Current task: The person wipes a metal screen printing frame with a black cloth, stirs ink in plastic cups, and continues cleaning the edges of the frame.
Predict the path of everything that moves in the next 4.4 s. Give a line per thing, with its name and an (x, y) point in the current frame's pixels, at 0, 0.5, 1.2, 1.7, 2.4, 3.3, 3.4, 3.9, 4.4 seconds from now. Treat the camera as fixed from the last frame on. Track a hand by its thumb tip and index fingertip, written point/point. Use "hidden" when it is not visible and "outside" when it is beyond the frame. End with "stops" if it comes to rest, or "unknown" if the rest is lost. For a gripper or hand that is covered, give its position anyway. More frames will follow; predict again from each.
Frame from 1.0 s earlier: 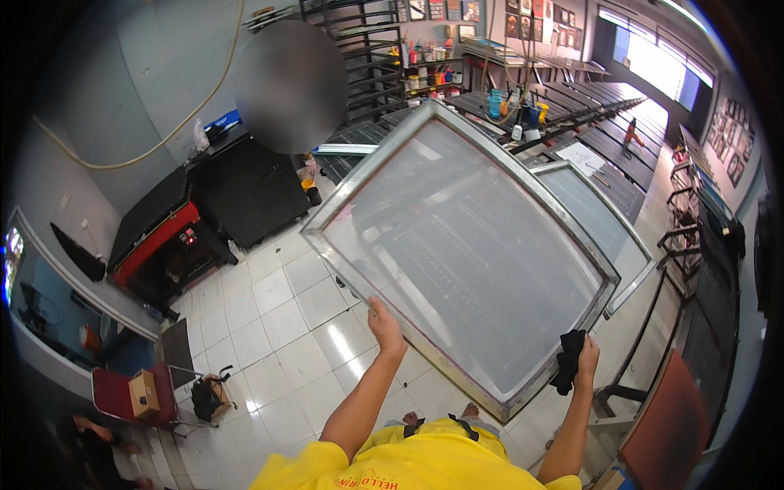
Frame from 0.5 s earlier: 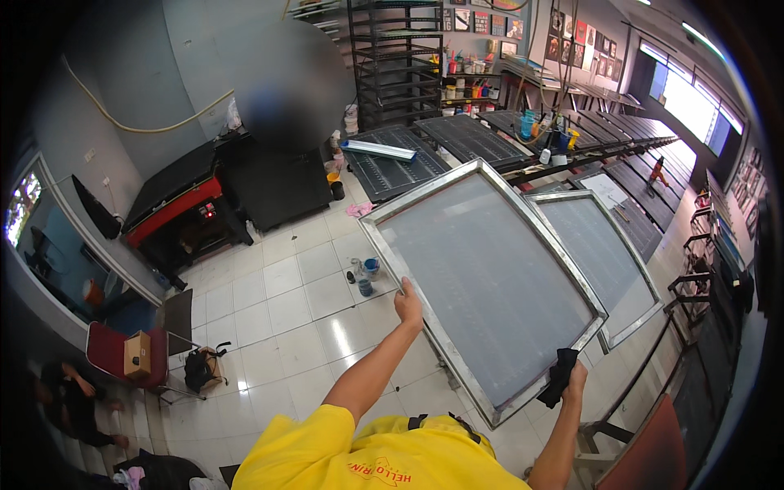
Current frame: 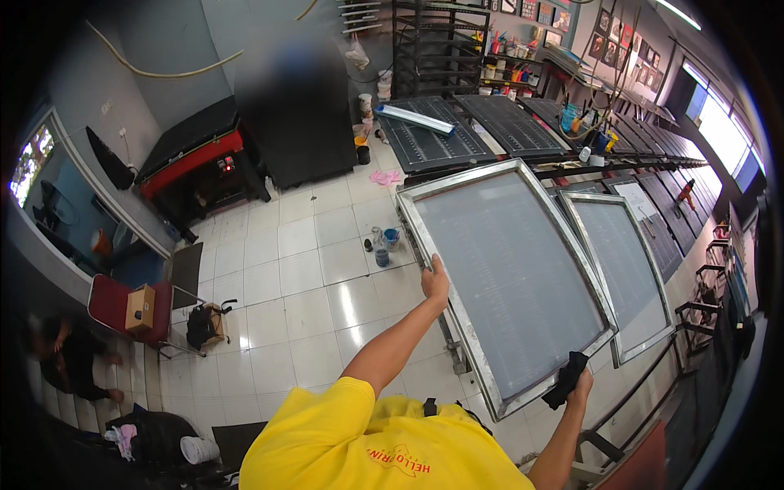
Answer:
black cloth: (566, 379) (568, 380) (577, 391) (404, 332) (351, 315) (350, 305) (349, 307) (358, 330) (365, 350)
left hand: (433, 254)/(437, 269) (433, 255)/(439, 271) (421, 275)/(422, 286) (400, 322)/(427, 324) (331, 316)/(348, 306) (346, 292)/(358, 294) (345, 294)/(357, 296) (356, 319)/(366, 315) (366, 335)/(382, 343)
right hand: (581, 358)/(574, 358) (584, 359)/(576, 358) (600, 371)/(590, 366) (408, 346)/(411, 329) (432, 316)/(385, 311) (430, 320)/(388, 308) (411, 331)/(392, 306) (365, 371)/(364, 339) (356, 361)/(356, 324)

